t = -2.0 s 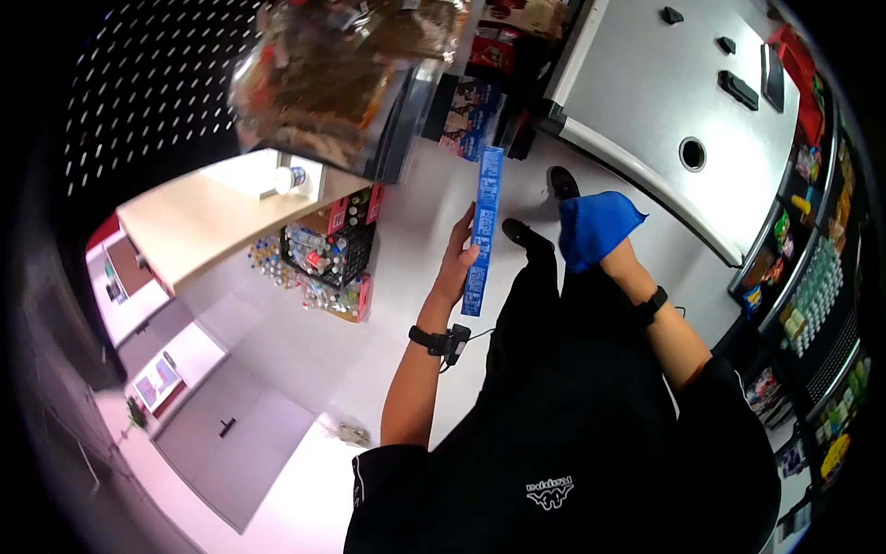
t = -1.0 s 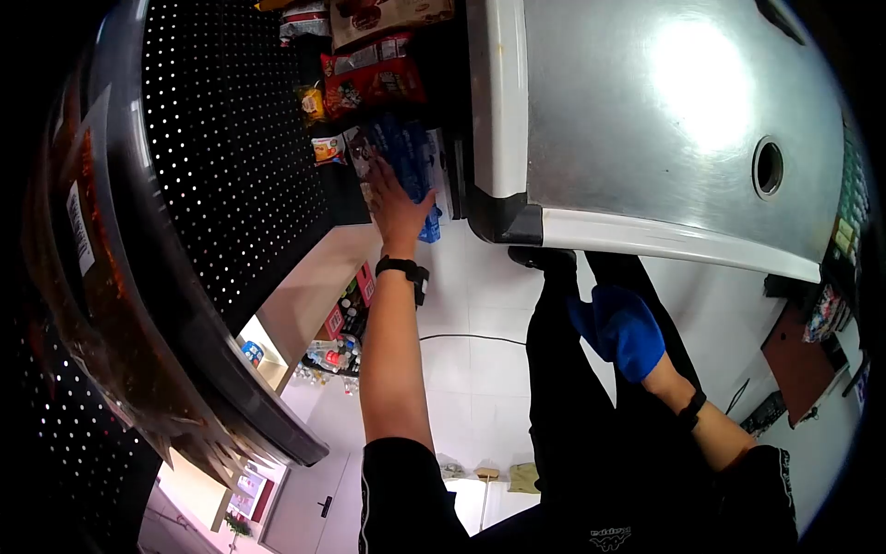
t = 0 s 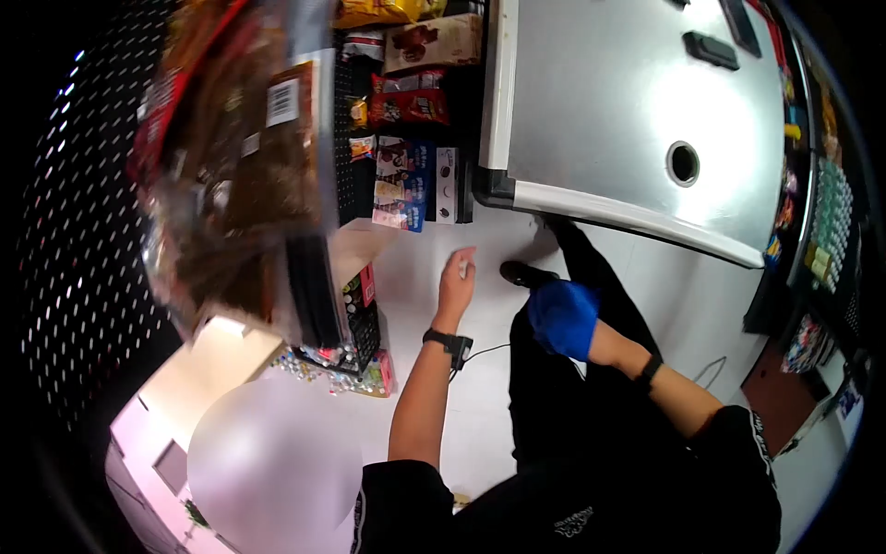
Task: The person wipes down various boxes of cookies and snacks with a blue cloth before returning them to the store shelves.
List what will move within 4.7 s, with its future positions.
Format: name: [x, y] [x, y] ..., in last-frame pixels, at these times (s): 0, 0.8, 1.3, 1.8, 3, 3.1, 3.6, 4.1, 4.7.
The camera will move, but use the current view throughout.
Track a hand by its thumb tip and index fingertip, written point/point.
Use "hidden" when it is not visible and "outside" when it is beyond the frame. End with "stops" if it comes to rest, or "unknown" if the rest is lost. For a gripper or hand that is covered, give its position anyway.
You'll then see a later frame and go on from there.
blue cleaning cloth: [563, 317] [619, 476] [689, 515] [742, 504] hidden hidden hidden hidden hidden
left hand: [472, 262]/[469, 246] [545, 468]/[551, 446] [697, 479]/[702, 472] [759, 464]/[760, 452] [771, 283]/[763, 291] [775, 275]/[767, 283] [794, 253]/[789, 263] [815, 167]/[812, 179] unknown
right hand: [551, 337]/[541, 303] [602, 503]/[573, 480] [696, 530]/[699, 518] [753, 501]/[753, 491] unknown

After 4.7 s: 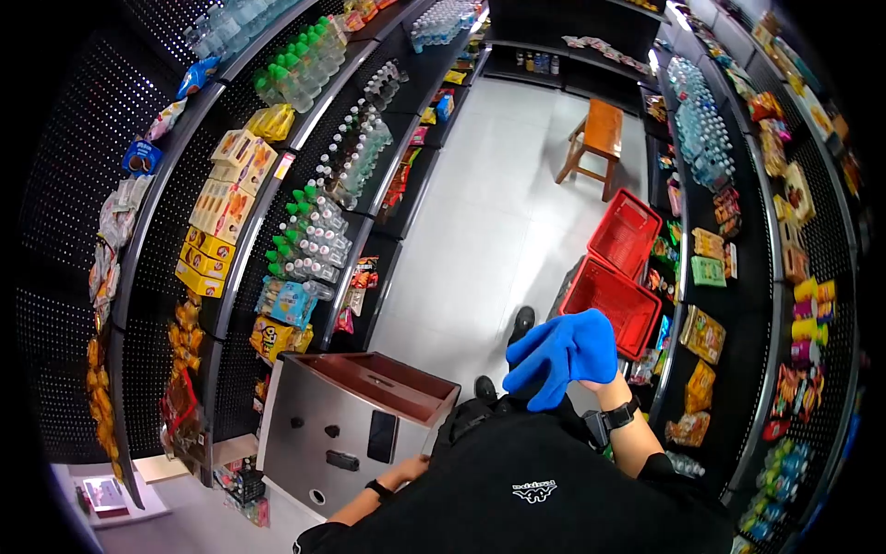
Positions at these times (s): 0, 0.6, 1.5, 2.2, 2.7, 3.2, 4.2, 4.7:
blue cleaning cloth: [562, 355] [532, 145] [509, 26] [490, 11] [476, 40] [487, 69] [518, 13] outside
blue chocolate chip cookie box: [444, 107] [444, 107] [444, 107] [444, 107] [444, 107] [447, 105] [488, 7] outside
left hand: [433, 455]/[434, 464] [502, 167]/[498, 159] [504, 23]/[500, 24] [462, 25]/[467, 29] [460, 73]/[461, 76] [449, 106]/[440, 102] [482, 1]/[479, 4] outside
right hand: [570, 331]/[551, 333] [534, 142]/[517, 141] [505, 31]/[503, 33] [481, 14]/[477, 10] [470, 40]/[470, 41] [482, 67]/[482, 74] [510, 18]/[513, 13] outside

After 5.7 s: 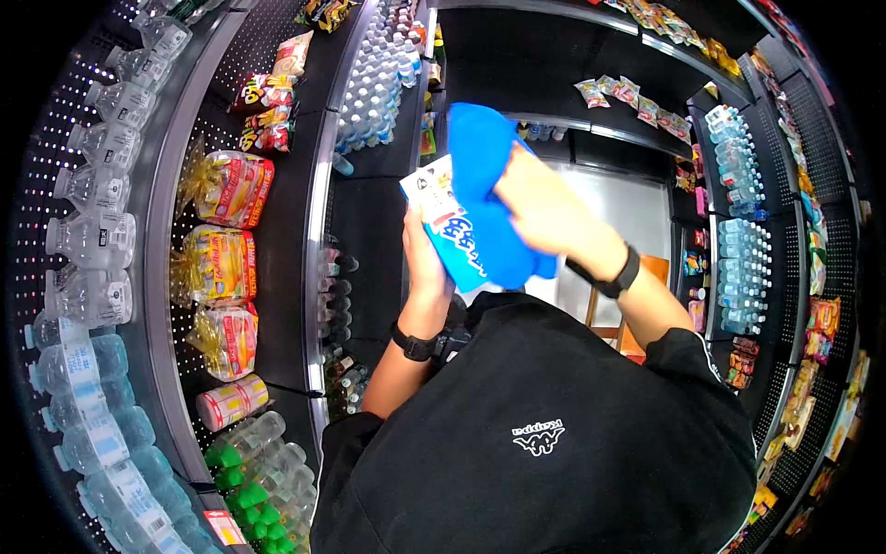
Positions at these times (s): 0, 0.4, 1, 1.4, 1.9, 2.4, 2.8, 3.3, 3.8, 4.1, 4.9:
blue cleaning cloth: [489, 187] [506, 236] [512, 202] [451, 242] [505, 214] [510, 242] [487, 253] [472, 259] [465, 253] [441, 223] [435, 236]
blue chocolate chip cookie box: [454, 229] [427, 222] [443, 255] [418, 221] [488, 295] [490, 309] [477, 305] [457, 293] [439, 282] [435, 273] [412, 299]
left hand: [410, 201]/[443, 185] [372, 214]/[411, 183] [368, 233]/[411, 202] [369, 234]/[394, 218] [422, 243]/[459, 227] [435, 255]/[467, 246] [490, 286]/[479, 244] [443, 254]/[450, 229] [418, 228]/[430, 224] [388, 219]/[407, 216] [351, 253]/[388, 246]
right hand: [501, 213]/[485, 174] [489, 302]/[472, 242] [497, 235]/[481, 195] [473, 314]/[455, 259] [526, 213]/[501, 198] [538, 258]/[499, 249] [492, 259]/[469, 235] [426, 289]/[441, 258] [464, 297]/[477, 270] [446, 269]/[449, 227] [429, 257]/[421, 211]

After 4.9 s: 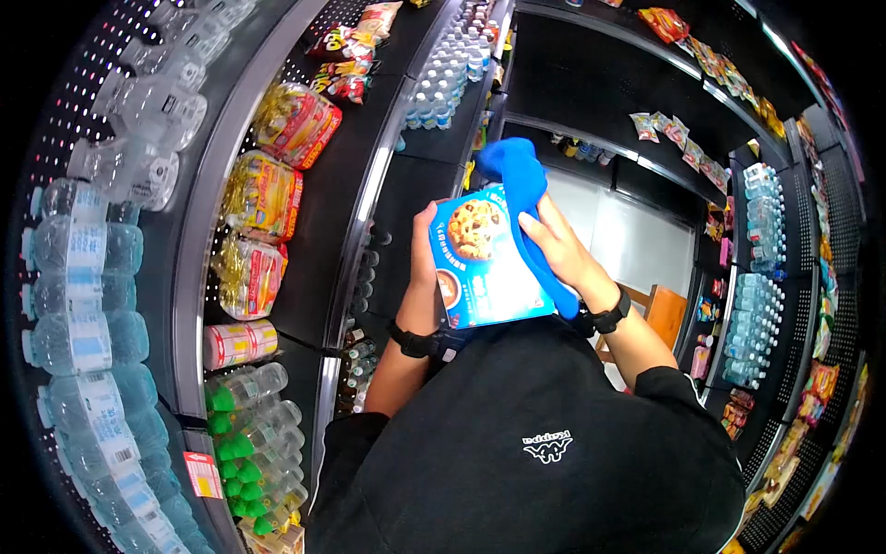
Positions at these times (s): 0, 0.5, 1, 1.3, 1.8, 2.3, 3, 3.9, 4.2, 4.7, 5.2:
blue cleaning cloth: [526, 201] [515, 167] [503, 156] [481, 206] [440, 171] [383, 167] [369, 172] [528, 272] [571, 296] [639, 403] [643, 491]
blue chocolate chip cookie box: [487, 258] [461, 207] [461, 189] [410, 217] [351, 249] [306, 205] stops
left hand: [432, 201]/[467, 206] [391, 219]/[405, 205] [443, 220]/[438, 207] [418, 262]/[407, 250] [368, 292]/[345, 286] [318, 237]/[286, 242] [311, 235]/[280, 242] [511, 293]/[509, 289] [570, 326]/[564, 325] [651, 439]/[640, 423] [647, 504]/[637, 500]
right hand: [521, 217]/[514, 177] [523, 183]/[515, 169] [503, 149]/[498, 158] [485, 188]/[479, 193] [407, 169]/[397, 173] [337, 179]/[311, 167] [331, 174]/[311, 166] [526, 250]/[509, 260] [543, 274]/[542, 271] [614, 405]/[609, 397] outside

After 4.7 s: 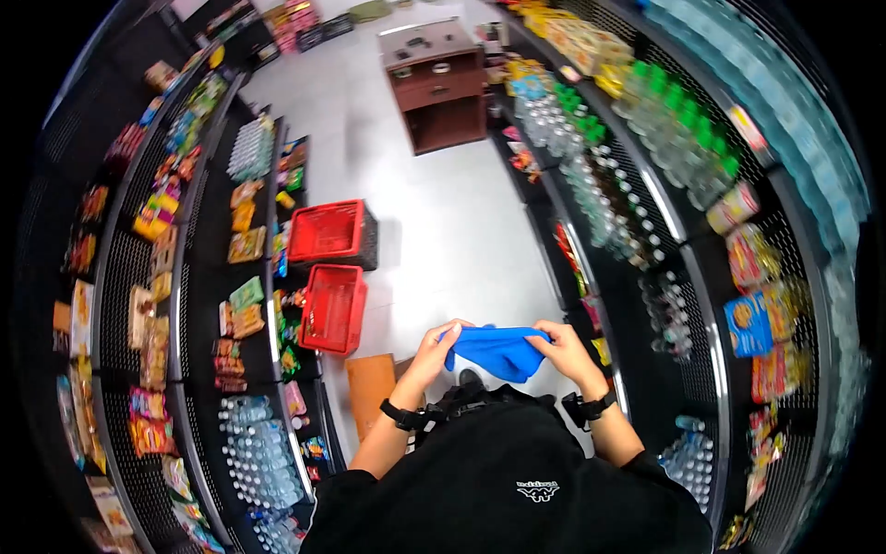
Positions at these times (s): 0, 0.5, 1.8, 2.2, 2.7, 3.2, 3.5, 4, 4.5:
blue cleaning cloth: [497, 352] [380, 261] [314, 56] [307, 50] [304, 37] [308, 23] [298, 29] [270, 33] [256, 38]
left hand: [459, 324]/[473, 333] [363, 249]/[375, 248] [310, 55]/[309, 55] [302, 47]/[307, 48] [295, 38]/[301, 42] [298, 23]/[303, 27] [287, 34]/[291, 36] [272, 33]/[271, 36] [252, 39]/[252, 40]
right hand: [529, 337]/[530, 341] [444, 15]/[432, 7] outside [315, 45]/[315, 47] [311, 28]/[313, 28] [318, 15]/[319, 15] [302, 22]/[302, 23] [269, 28]/[267, 30] [257, 37]/[256, 40]

